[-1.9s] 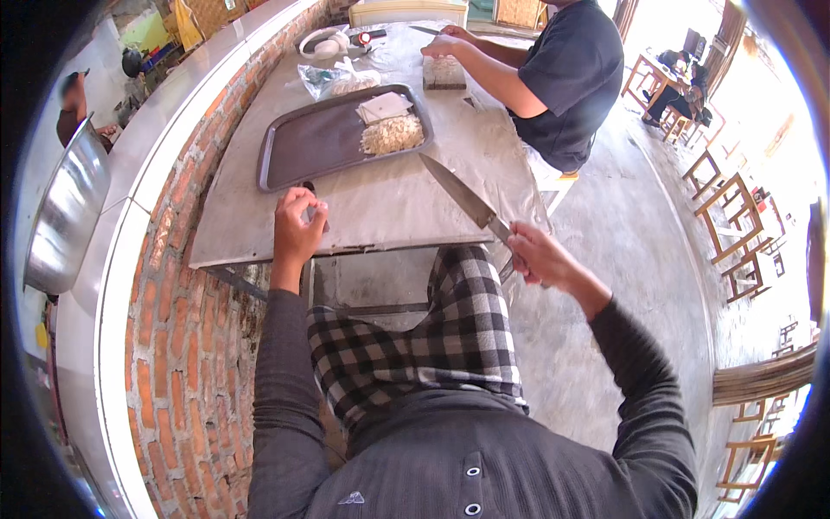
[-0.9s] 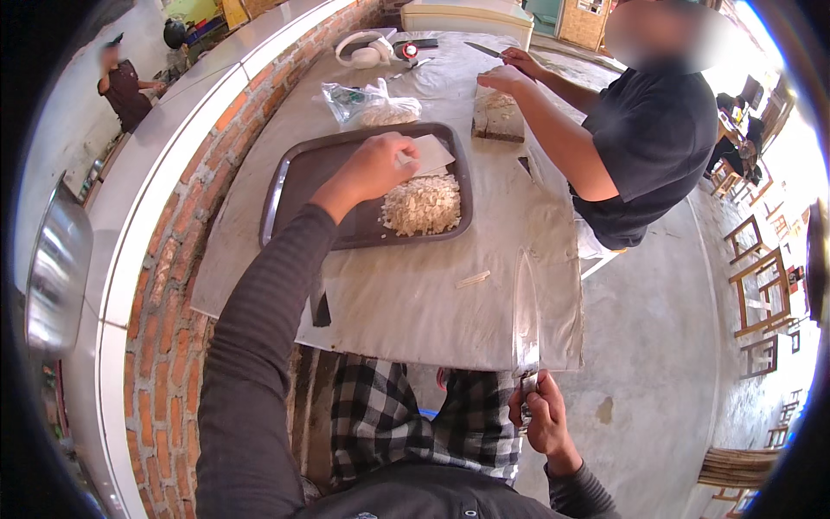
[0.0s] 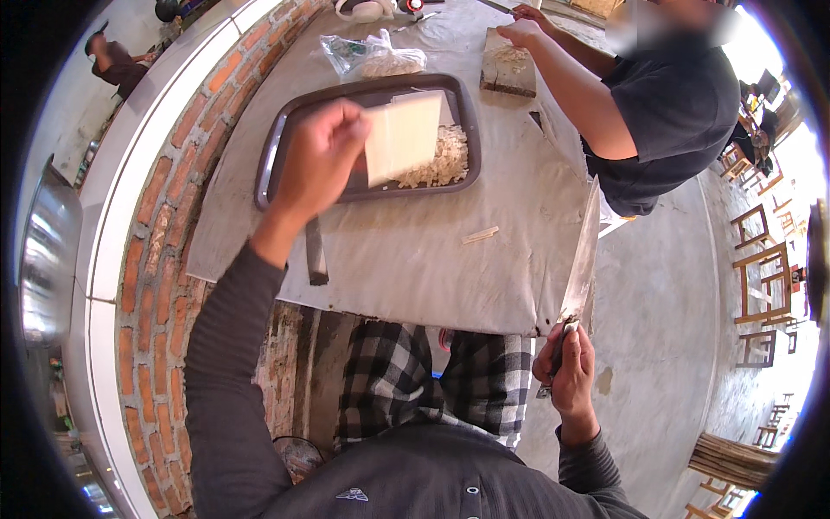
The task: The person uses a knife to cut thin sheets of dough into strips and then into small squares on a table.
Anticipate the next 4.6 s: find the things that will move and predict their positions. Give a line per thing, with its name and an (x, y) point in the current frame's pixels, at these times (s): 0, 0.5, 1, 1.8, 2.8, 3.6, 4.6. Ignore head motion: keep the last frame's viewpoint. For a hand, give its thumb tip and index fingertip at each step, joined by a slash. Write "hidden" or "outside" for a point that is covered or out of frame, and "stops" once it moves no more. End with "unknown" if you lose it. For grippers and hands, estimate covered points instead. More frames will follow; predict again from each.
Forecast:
large kitchen knife: (577, 285) (555, 296) (526, 304) (500, 320) (488, 322) (479, 310) (517, 303)
square dough sheet: (402, 138) (421, 270) (452, 297) (445, 309) stops
left hand: (370, 121)/(373, 131) (434, 297)/(429, 291) (466, 335)/(466, 300) (447, 352)/(465, 303) (447, 359)/(465, 308) (445, 361)/(466, 307) (438, 346)/(461, 299)
right hand: (576, 328)/(548, 338) (554, 329)/(537, 336) (561, 344)/(565, 335) (542, 357)/(543, 345) (540, 358)/(543, 350) (529, 352)/(537, 347) (563, 336)/(570, 340)

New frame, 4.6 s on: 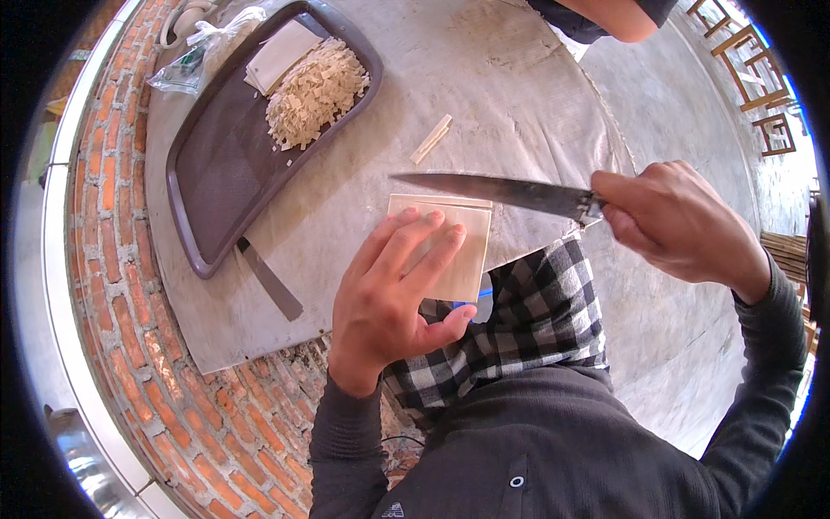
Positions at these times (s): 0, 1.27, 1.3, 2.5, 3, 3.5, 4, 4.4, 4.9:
large kitchen knife: (532, 196) (531, 210) (530, 209) (523, 202) (551, 194) (557, 206) (597, 278) (594, 271) (618, 295)
left hand: (464, 301)/(459, 231) (452, 285)/(443, 229) (452, 285)/(443, 229) (450, 280)/(441, 227) (448, 279)/(441, 223) (447, 278)/(438, 223) (451, 269)/(434, 220) (452, 271)/(434, 223) (434, 264)/(420, 220)
right hand: (611, 212)/(622, 213) (604, 236)/(616, 220) (605, 236)/(617, 221) (594, 223)/(602, 216) (601, 199)/(604, 230) (608, 216)/(604, 244) (629, 311)/(624, 279) (627, 288)/(617, 261) (646, 287)/(646, 295)

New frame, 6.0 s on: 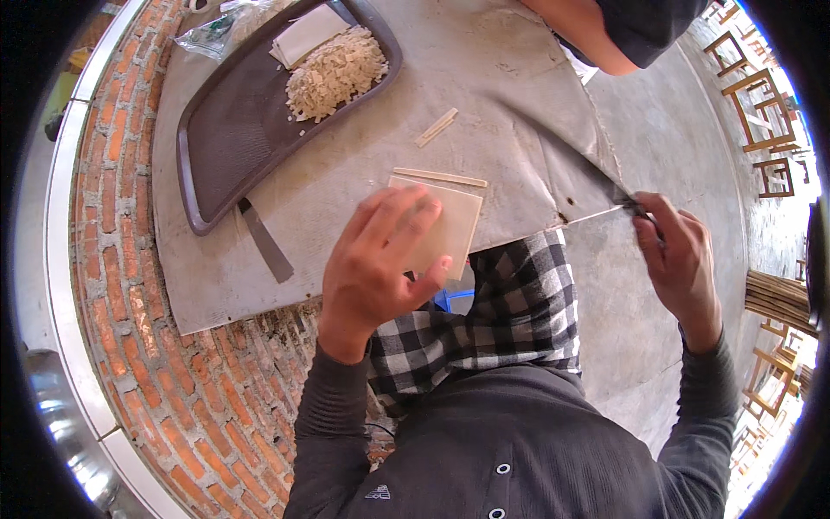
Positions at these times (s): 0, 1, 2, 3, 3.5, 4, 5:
large kitchen knife: (594, 169) (477, 217) (468, 221) (451, 206) (465, 208) (459, 204) (488, 209)
left hand: (436, 256)/(430, 206) (444, 264)/(438, 215) (447, 271)/(435, 222) (438, 267)/(435, 213) (441, 264)/(433, 212) (439, 264)/(433, 211) (432, 276)/(443, 237)
right hand: (641, 221)/(642, 203) (558, 246)/(548, 233) (555, 248)/(555, 240) (535, 237)/(542, 227) (545, 235)/(551, 227) (535, 229)/(538, 218) (557, 229)/(563, 226)

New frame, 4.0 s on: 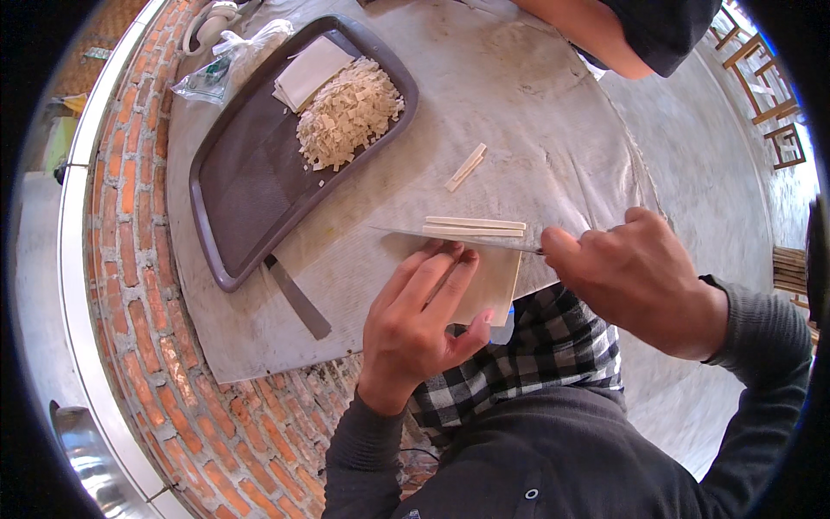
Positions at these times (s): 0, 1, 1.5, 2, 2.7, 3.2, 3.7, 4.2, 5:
large kitchen knife: (493, 244) (523, 247) (513, 255) (509, 263) (499, 267) (477, 263) (463, 253) (488, 246) (528, 254)
left hand: (478, 308)/(467, 255) (472, 317)/(480, 280) (508, 330)/(486, 266) (514, 343)/(484, 273) (509, 337)/(486, 277) (512, 347)/(486, 280) (507, 338)/(486, 269) (501, 334)/(481, 270) (475, 320)/(491, 292)
right hand: (572, 261)/(574, 251) (593, 259)/(600, 257) (592, 270)/(576, 254) (575, 276)/(590, 276) (577, 277)/(592, 279) (554, 276)/(567, 276) (544, 271)/(550, 265) (562, 262)/(566, 251) (584, 265)/(596, 262)

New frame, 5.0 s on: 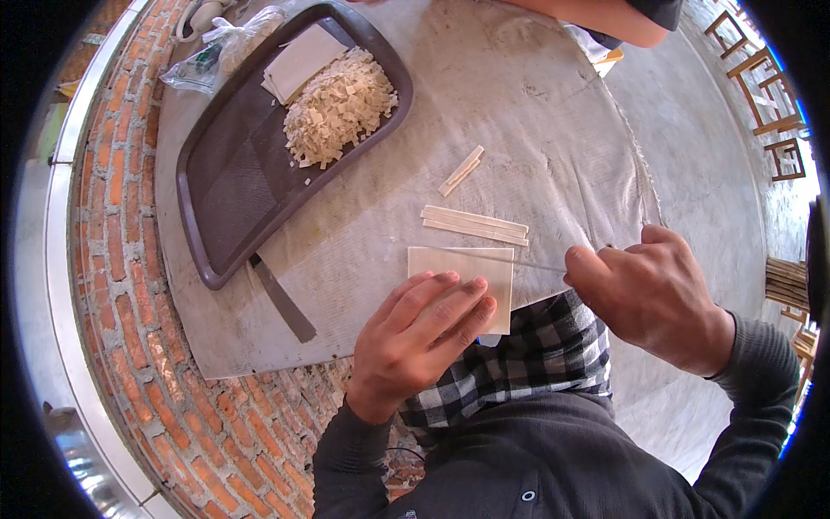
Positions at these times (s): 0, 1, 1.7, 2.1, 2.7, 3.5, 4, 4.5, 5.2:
large kitchen knife: (525, 263) (501, 266) (477, 266) (501, 265) (493, 248) (497, 267) (495, 273) (467, 270) (498, 251)
left hand: (466, 327)/(484, 301) (478, 333)/(483, 294) (480, 337)/(484, 295) (481, 332)/(485, 290) (483, 326)/(480, 285) (493, 335)/(477, 290) (494, 337)/(478, 292) (497, 347)/(472, 291) (492, 327)/(476, 277)
right hand: (582, 277)/(595, 276) (573, 276)/(592, 279) (553, 281)/(567, 276) (572, 282)/(585, 276) (569, 260)/(571, 251) (569, 276)/(585, 277) (572, 282)/(586, 283) (551, 287)/(560, 279) (572, 265)/(568, 252)

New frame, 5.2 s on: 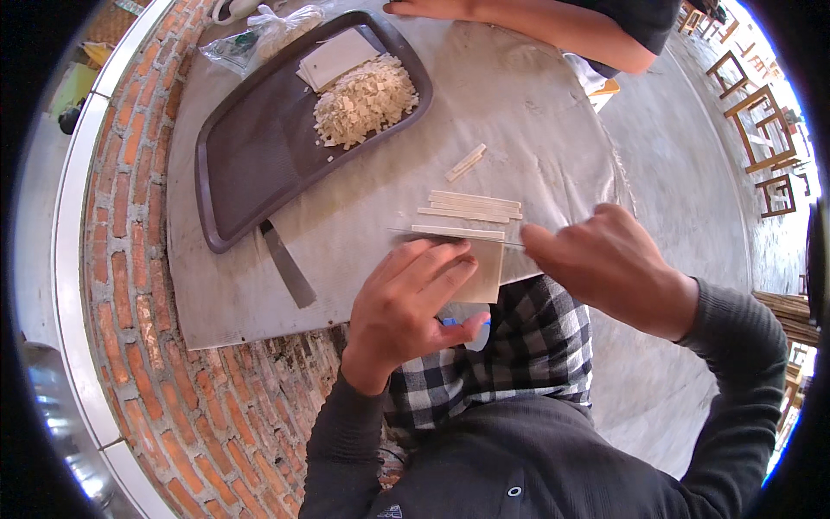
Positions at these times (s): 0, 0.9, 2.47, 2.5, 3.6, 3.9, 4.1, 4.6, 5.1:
large kitchen knife: (490, 241) (469, 243) (479, 259) (479, 259) (475, 260) (466, 255) (460, 252) (481, 248) (498, 224)
left hand: (480, 312)/(469, 261) (467, 307)/(466, 277) (479, 315)/(461, 277) (479, 314)/(461, 278) (474, 316)/(463, 281) (474, 312)/(461, 277) (467, 310)/(455, 274) (470, 312)/(458, 273) (468, 312)/(459, 282)
right hand: (556, 258)/(552, 244) (533, 262)/(532, 245) (550, 263)/(557, 264) (550, 264)/(556, 264) (543, 268)/(556, 261) (536, 268)/(542, 256) (530, 265)/(536, 251) (543, 267)/(547, 255) (558, 243)/(562, 235)

